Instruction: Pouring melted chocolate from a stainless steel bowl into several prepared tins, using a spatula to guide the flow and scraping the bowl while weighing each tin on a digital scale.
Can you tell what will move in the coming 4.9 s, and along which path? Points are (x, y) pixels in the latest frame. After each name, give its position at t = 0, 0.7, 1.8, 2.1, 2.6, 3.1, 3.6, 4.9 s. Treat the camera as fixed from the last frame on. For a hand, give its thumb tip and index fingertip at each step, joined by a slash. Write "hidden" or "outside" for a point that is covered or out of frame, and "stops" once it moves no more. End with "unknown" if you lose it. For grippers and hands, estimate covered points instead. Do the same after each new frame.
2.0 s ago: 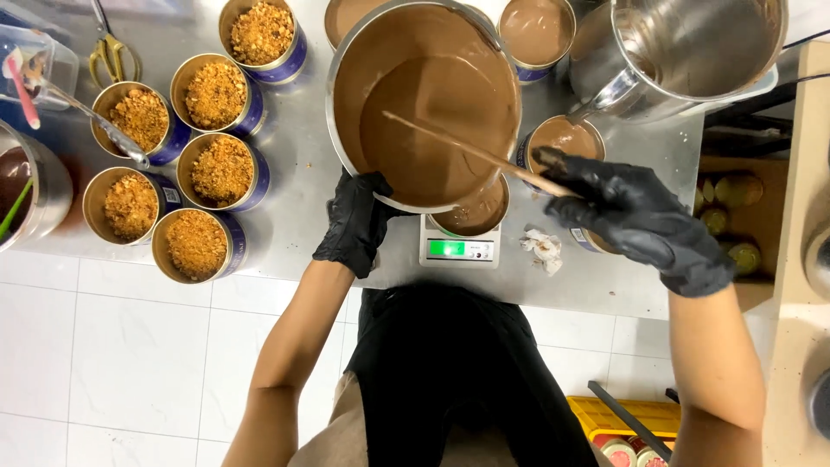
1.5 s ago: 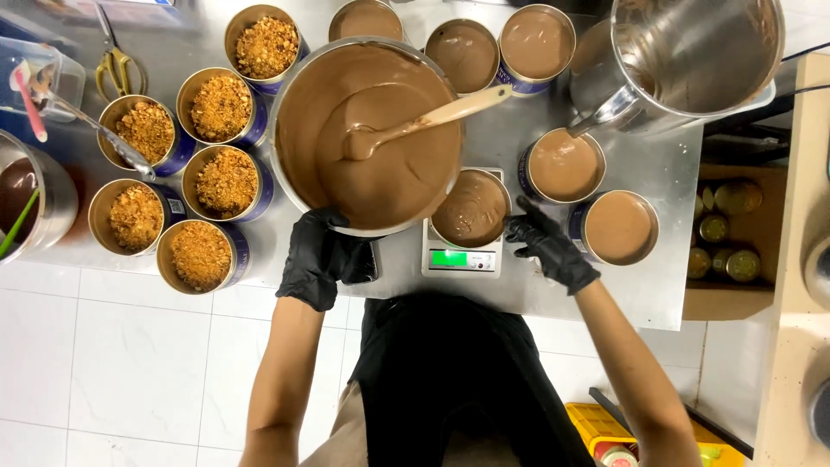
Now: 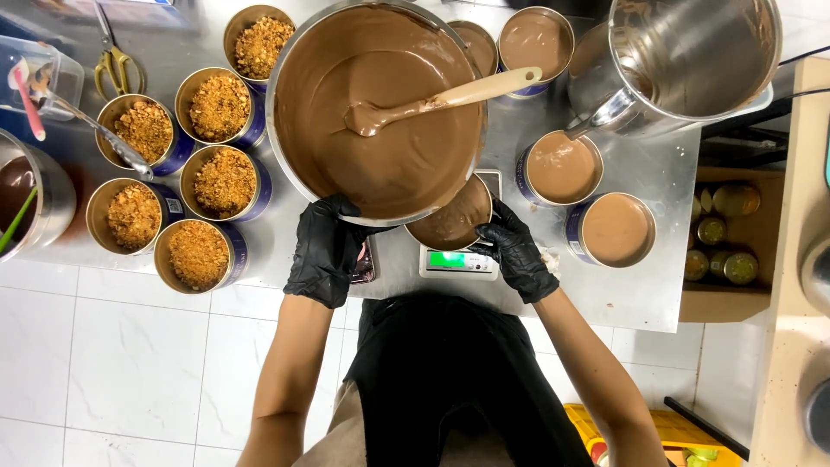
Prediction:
steel bowl of melted chocolate: (376, 112) (329, 111) (209, 149) (214, 146) (120, 202) (46, 293) (172, 179) (421, 120)
round purple tin: (450, 214) (431, 196) (380, 157) (388, 154) (395, 116) stops
round purple tin: (224, 183) (224, 183) hidden hidden hidden (250, 185) (425, 212) (490, 218)
left hand: (345, 203)/(345, 212) (309, 209)/(313, 212) (229, 259)/(226, 227) (232, 255)/(234, 233) (164, 310)/(169, 290) (113, 384)/(113, 374) (194, 289)/(202, 285) (376, 207)/(376, 206)
right hand: (484, 228)/(483, 198) (463, 210)/(459, 183) (406, 173)/(402, 158) (410, 168)/(407, 162) (341, 175)/(346, 178) (299, 177)/(303, 183) (475, 203)/(472, 205) (492, 269)/(509, 242)

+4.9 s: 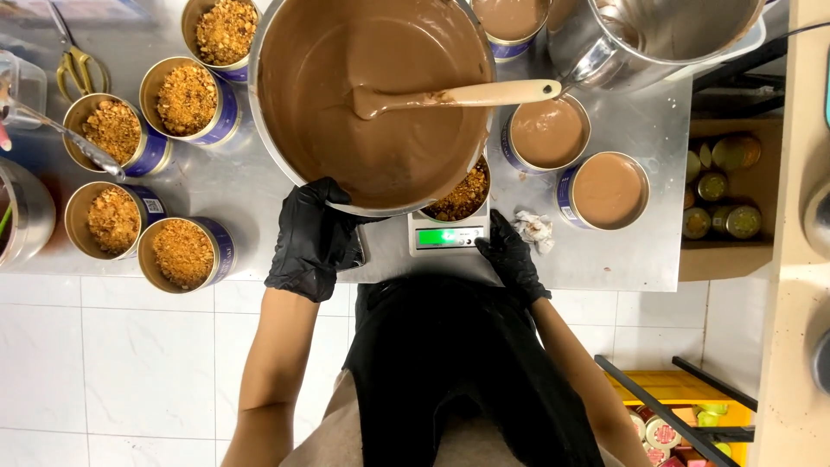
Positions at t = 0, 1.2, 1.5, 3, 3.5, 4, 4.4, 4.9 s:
steel bowl of melted chocolate: (372, 93) (412, 102) (401, 94) stops
cream spatula: (454, 97) (465, 120) (479, 79) (502, 144) (523, 156) (503, 149) (522, 173) (496, 166)
left hand: (337, 193)/(337, 191) (356, 184)/(351, 153) (351, 184)/(322, 140) stops
right hand: (477, 242)/(493, 212) (524, 131)/(484, 81) (613, 122)/(564, 65) (568, 197)/(553, 176) (615, 199)/(589, 188) (569, 209)/(558, 180) (599, 223)/(583, 195) (566, 215)/(553, 186)

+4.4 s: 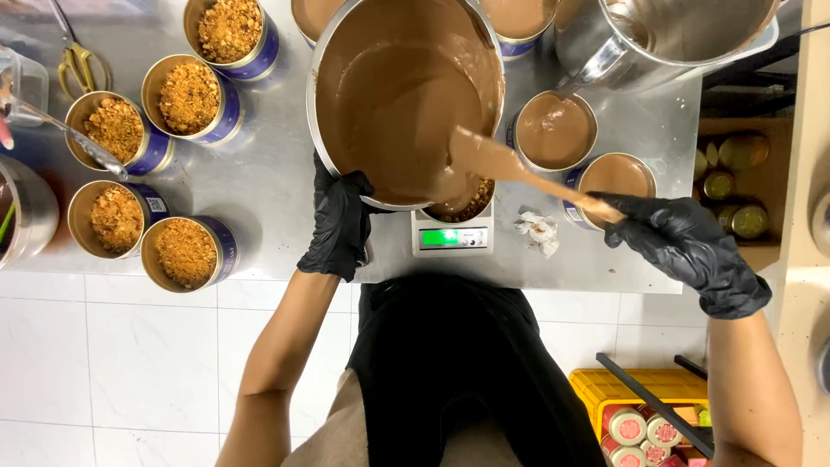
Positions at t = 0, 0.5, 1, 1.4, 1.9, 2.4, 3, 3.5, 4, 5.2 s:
cream spatula: (534, 178) (508, 170) (535, 162) (531, 147) (524, 136) (528, 195) (525, 152) (510, 153) (540, 178) (526, 182)
right hand: (613, 230)/(597, 201) (580, 221)/(567, 192) (632, 202)/(605, 191) (608, 206)/(602, 173) (593, 196)/(579, 164) (612, 239)/(597, 211) (597, 213)/(593, 185) (581, 210)/(572, 193) (632, 228)/(614, 206) (608, 226)/(595, 203)

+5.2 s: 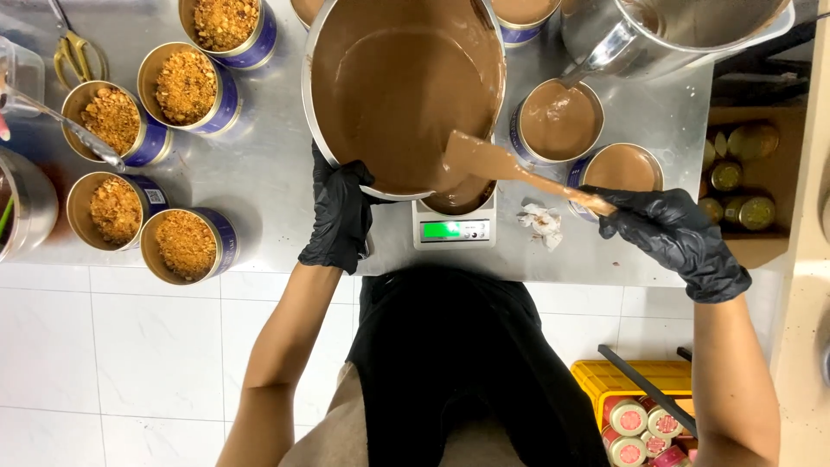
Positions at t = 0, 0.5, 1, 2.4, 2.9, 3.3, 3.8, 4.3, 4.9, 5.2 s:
cream spatula: (528, 176) (535, 162) (529, 126) (536, 132) (520, 180) (548, 163) (542, 163) (532, 152) (533, 192) (543, 163)
right hand: (611, 220)/(598, 197) (609, 216)/(602, 194) (592, 189)/(586, 155) (606, 194)/(604, 173) (596, 221)/(585, 198) (635, 219)/(621, 199) (624, 217)/(613, 196) (606, 210)/(604, 182) (631, 222)/(609, 206) (628, 218)/(615, 194)

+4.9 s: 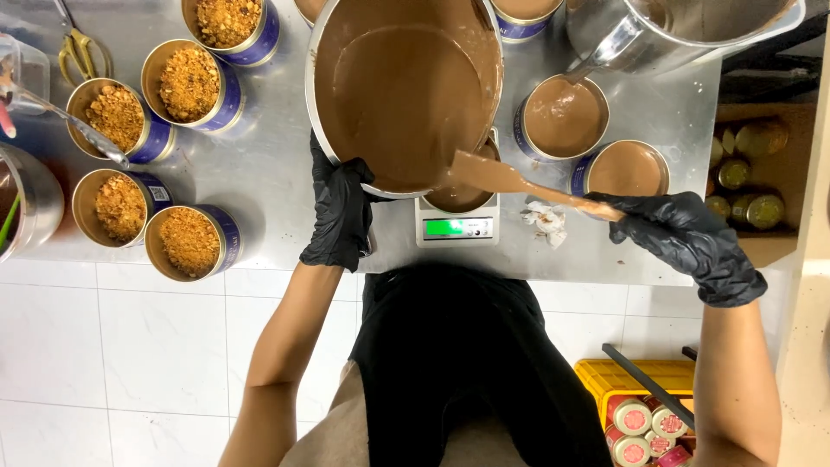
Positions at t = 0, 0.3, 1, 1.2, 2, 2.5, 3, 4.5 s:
steel bowl of melted chocolate: (405, 84) (399, 83) (406, 85) (407, 86) (393, 82) (387, 79) (383, 83) (337, 86)
cream spatula: (534, 189) (545, 161) (532, 143) (527, 136) (548, 171) (547, 187) (534, 188) (338, 84)
round purple tin: (463, 189) (463, 189) (463, 189) (463, 189) (463, 189) (463, 189) (463, 189) (462, 171)
left hand: (356, 168)/(321, 119) (354, 164)/(324, 120) (360, 174)/(325, 121) (359, 174)/(326, 120) (351, 166)/(332, 122) (351, 167)/(334, 123) (345, 169)/(326, 125) (312, 183)/(314, 183)
right hand: (634, 220)/(612, 204) (631, 216)/(617, 192) (608, 201)/(600, 180) (599, 195)/(596, 177) (653, 207)/(622, 196) (629, 228)/(617, 202) (607, 230)/(597, 203) (499, 201)/(503, 166)

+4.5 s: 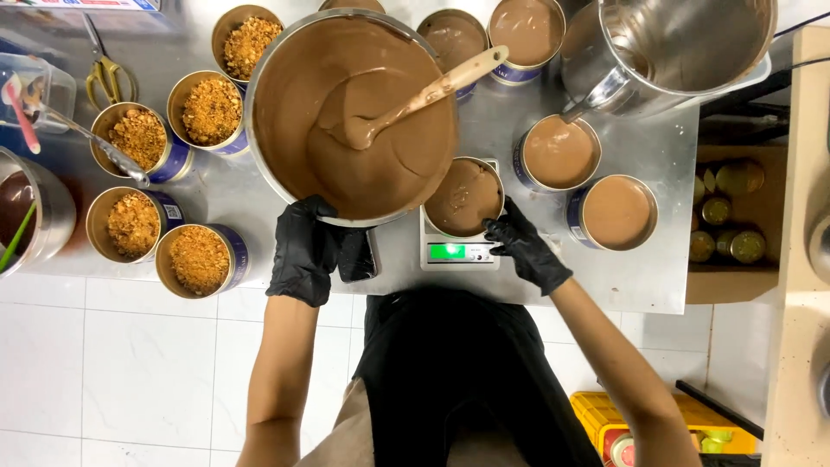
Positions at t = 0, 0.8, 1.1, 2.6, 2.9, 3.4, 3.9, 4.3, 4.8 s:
steel bowl of melted chocolate: (351, 117) (312, 140) (313, 139) (276, 137) (263, 151) (262, 153) (114, 210) (48, 368) (102, 312)
round purple tin: (463, 198) (475, 240) (470, 240) (484, 134) (490, 120) (487, 102) stops
round purple tin: (200, 259) (200, 259) (200, 259) (200, 259) (200, 259) (200, 259) (206, 260) (211, 261) (362, 204)
left hand: (323, 204)/(325, 205) (296, 233)/(307, 216) (297, 232)/(308, 210) (271, 239)/(273, 225) (262, 251)/(263, 225) (262, 251)/(263, 233) (158, 318)/(157, 299) (111, 445)/(100, 421) (151, 393)/(153, 384)
right hand: (496, 228)/(500, 196) (520, 258)/(506, 253) (513, 261)/(503, 254) (513, 156)/(510, 155) (508, 140)/(505, 140) (489, 141)/(493, 132) (351, 213)/(343, 211) (229, 274)/(239, 259) (397, 206)/(391, 207)

